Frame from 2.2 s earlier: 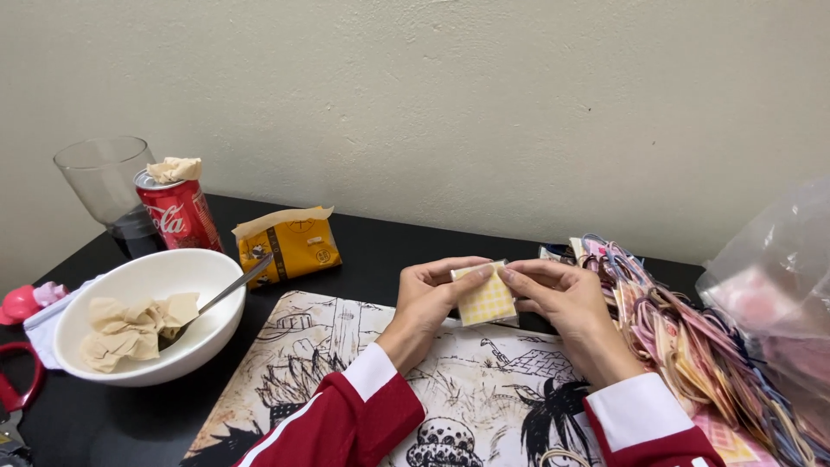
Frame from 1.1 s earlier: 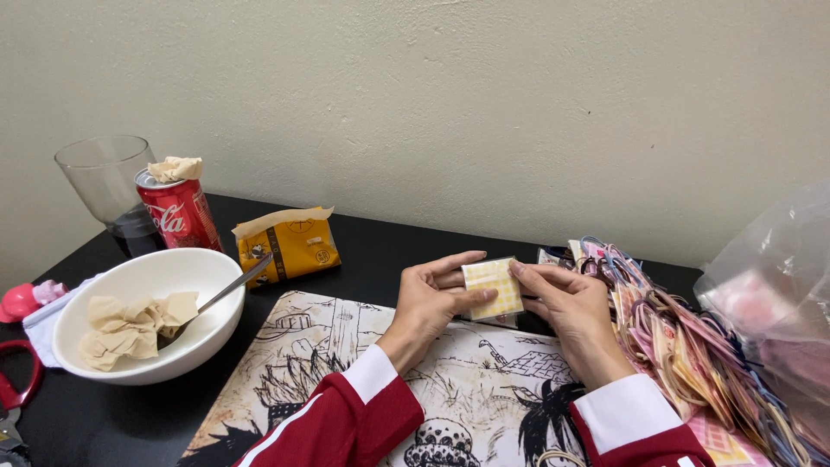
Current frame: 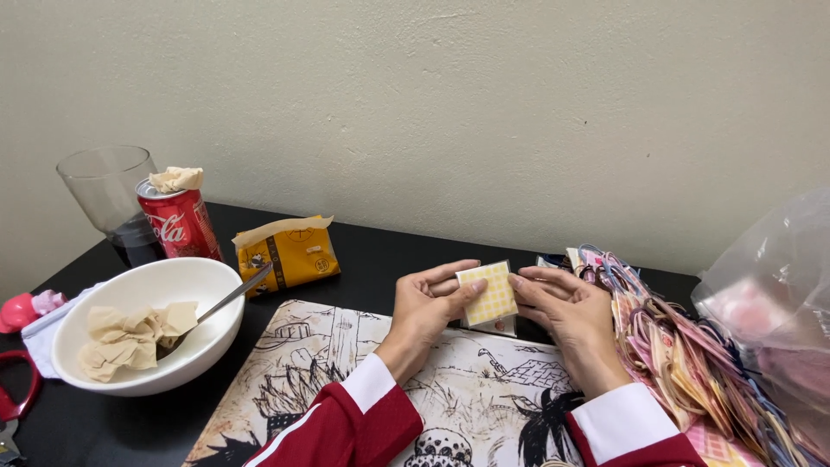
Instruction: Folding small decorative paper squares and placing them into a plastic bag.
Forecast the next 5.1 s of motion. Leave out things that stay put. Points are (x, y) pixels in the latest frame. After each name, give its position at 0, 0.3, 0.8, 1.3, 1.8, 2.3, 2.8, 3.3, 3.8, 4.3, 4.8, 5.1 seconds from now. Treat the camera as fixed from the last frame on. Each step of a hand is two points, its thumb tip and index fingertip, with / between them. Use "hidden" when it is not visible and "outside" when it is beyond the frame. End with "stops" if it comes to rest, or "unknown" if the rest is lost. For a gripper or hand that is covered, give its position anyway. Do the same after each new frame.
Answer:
yellow gingham paper packet: (488, 294) (493, 299) (707, 198) outside hidden hidden hidden hidden hidden hidden hidden hidden
yellow gingham paper packet: hidden hidden (483, 312) (483, 312) (483, 312) (491, 315) (465, 327) (473, 309) (493, 291) (499, 302) (495, 298) (505, 302)
left hand: (489, 287)/(480, 263) (486, 277)/(483, 271) (482, 291)/(484, 281) (497, 323)/(494, 308) (509, 322)/(506, 303) (491, 315)/(497, 285) (493, 276)/(503, 291) (488, 269)/(497, 284) (506, 289)/(502, 281) (516, 300)/(516, 293) (505, 296)/(506, 302) (517, 307)/(520, 306)
right hand: (508, 277)/(517, 268) (504, 280)/(508, 276) (739, 180)/(754, 167) outside outside (534, 326)/(513, 297) (505, 311)/(503, 292) (495, 314)/(492, 310) (512, 298)/(528, 279) (511, 304)/(510, 291) stops

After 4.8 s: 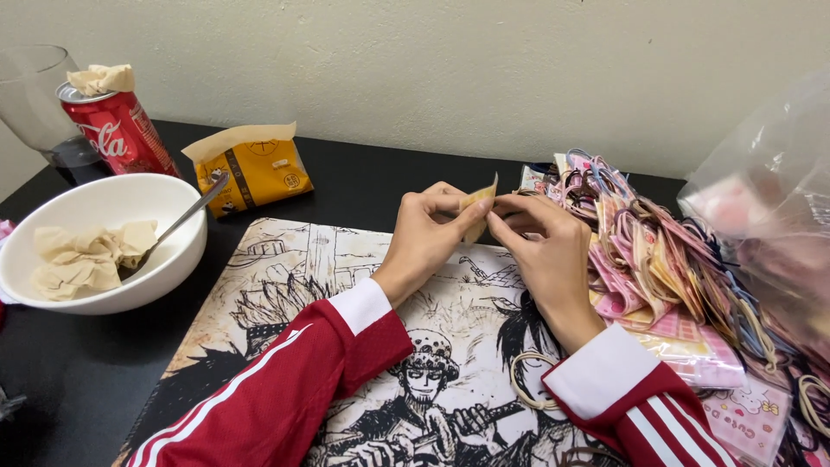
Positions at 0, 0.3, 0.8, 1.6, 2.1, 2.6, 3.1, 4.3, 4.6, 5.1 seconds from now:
yellow gingham paper packet: (479, 210) (489, 214) (500, 213) (466, 209) (463, 210) (462, 210) (461, 206) (470, 214) (465, 215) (455, 204)
pink hair ties: hidden hidden hidden hidden hidden (529, 202) (488, 218) (510, 224) (505, 228) (504, 207)
left hand: (488, 204)/(488, 210) (500, 214)/(503, 213) (506, 214)/(521, 202) (487, 203)/(489, 211) (488, 207)/(485, 209) (486, 211)/(481, 202) (487, 210)/(481, 198) (500, 232)/(489, 196) (501, 234)/(493, 199) (490, 212)/(476, 191)
right hand: (490, 216)/(494, 196) (496, 214)/(499, 200) (509, 210)/(506, 198) (540, 210)/(549, 181) (537, 221)/(567, 187) (526, 225)/(531, 200) (506, 214)/(507, 188) (496, 208)/(506, 201) (491, 212)/(498, 204) (512, 193)/(498, 199)

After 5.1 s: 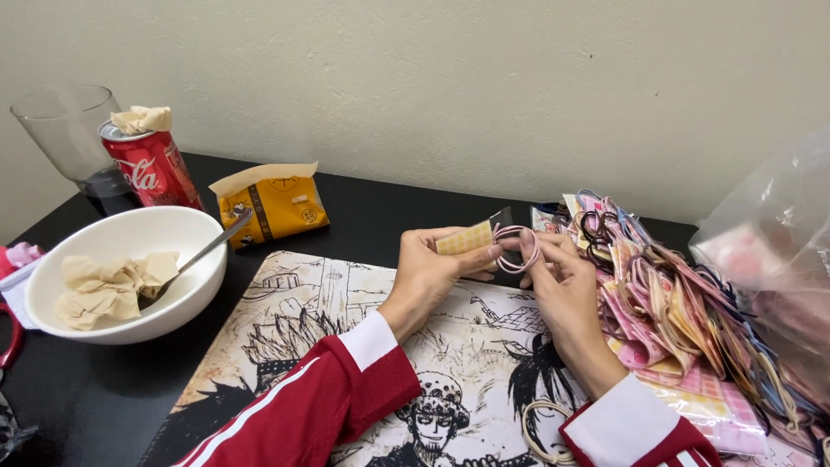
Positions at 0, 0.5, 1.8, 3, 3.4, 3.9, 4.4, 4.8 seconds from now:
yellow gingham paper packet: (467, 241) (470, 242) (483, 236) (496, 249) (495, 246) (500, 246) (513, 244) (513, 242)
left hand: (503, 253)/(489, 231) (505, 255)/(492, 235) (500, 242)/(489, 229) (498, 245)/(503, 239) (497, 243)/(507, 242) (497, 242)/(511, 241) (495, 248)/(498, 239) (496, 248)/(499, 238)
right hand: (525, 235)/(510, 239) (522, 245)/(508, 241) (513, 241)/(511, 245) (510, 254)/(497, 258) (499, 262)/(492, 250) (502, 262)/(494, 251) (510, 258)/(505, 243) (511, 259)/(503, 254)

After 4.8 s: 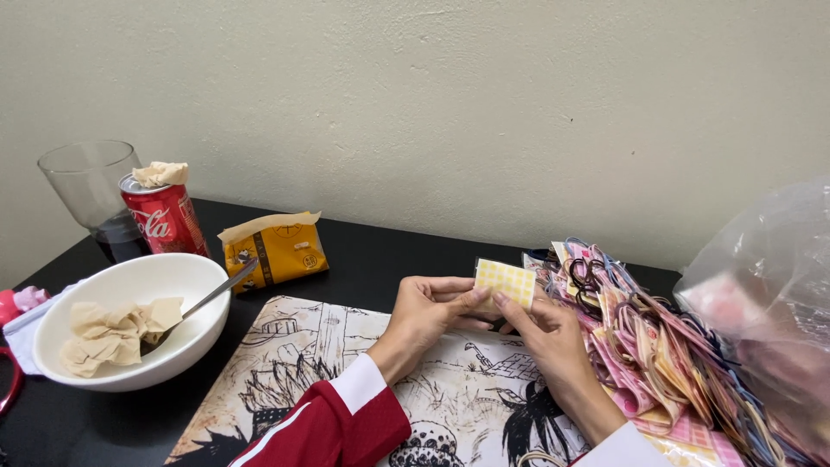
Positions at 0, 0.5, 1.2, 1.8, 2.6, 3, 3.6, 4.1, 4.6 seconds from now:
yellow gingham paper packet: (503, 287) (496, 289) (493, 302) (496, 301) (497, 301) (496, 303) (482, 304) (478, 299) (560, 259)
left hand: (487, 293)/(490, 283) (499, 319)/(496, 284) (485, 288)/(484, 279) (485, 294)/(485, 278) (486, 290)/(486, 278) (482, 287)/(482, 276) (494, 294)/(493, 284) (480, 275)/(478, 274) (461, 271)/(473, 270)
right hand: (502, 303)/(494, 298) (527, 294)/(548, 258) (536, 288)/(537, 281) (531, 286)/(527, 281) (528, 290)/(532, 278) (524, 291)/(528, 279) (511, 301)/(510, 289) (505, 290)/(507, 288) (580, 242)/(581, 240)

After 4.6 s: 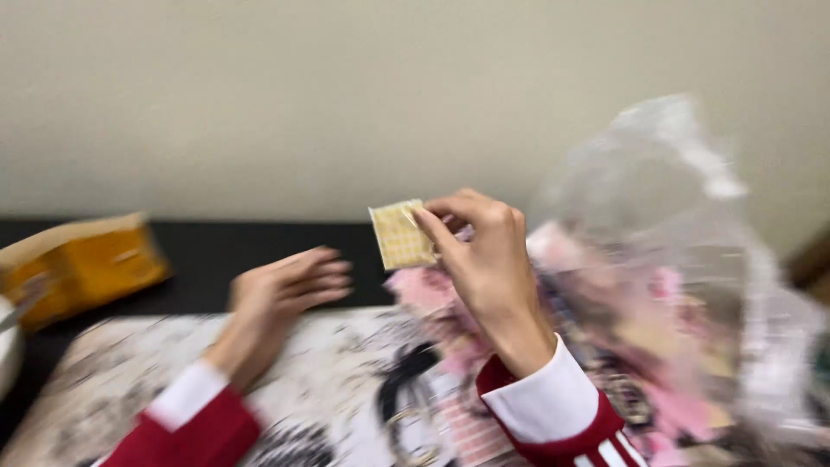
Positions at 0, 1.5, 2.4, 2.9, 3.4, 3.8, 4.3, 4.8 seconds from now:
pink checkered paper packet: (414, 289) (414, 289) (372, 275) (362, 273) (345, 295) (344, 290) (351, 293) (354, 295)
left hand: (320, 260)/(337, 257) (347, 279)/(360, 285) (355, 284)/(357, 258) (351, 292)/(352, 268) (358, 299)/(358, 286) (361, 291)/(358, 270) (359, 293)/(362, 273) (355, 294)/(356, 276)
right hand: (417, 216)/(419, 214) (406, 301)/(410, 269) (375, 282)/(377, 263) (378, 282)/(386, 263) (376, 279)/(390, 264) (362, 294)/(362, 283) (354, 300)/(360, 286) (372, 296)/(373, 282)

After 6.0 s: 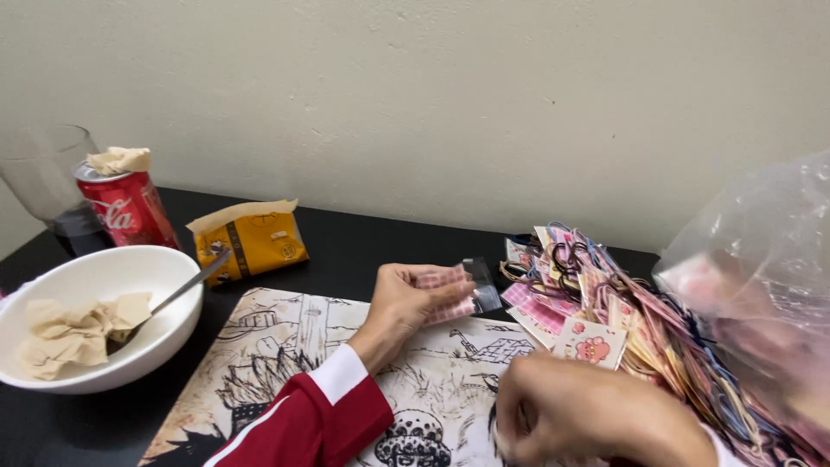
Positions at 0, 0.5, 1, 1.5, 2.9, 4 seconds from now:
pink checkered paper packet: (453, 292) (453, 298) (456, 306) (456, 303) (472, 290) (477, 294)
cream hair ties: (501, 438) (502, 283) (497, 278) (497, 275) (508, 280) (517, 286)
left hand: (471, 289)/(467, 276) (482, 304)/(477, 285) (484, 318)/(476, 284) (484, 310)/(477, 282) (473, 283)/(472, 271) (473, 272)/(476, 271)
right hand: (523, 445)/(508, 447) (494, 294)/(496, 280) (483, 298)/(494, 288) (475, 297)/(477, 288) (485, 291)/(479, 290) (482, 294)/(478, 283)

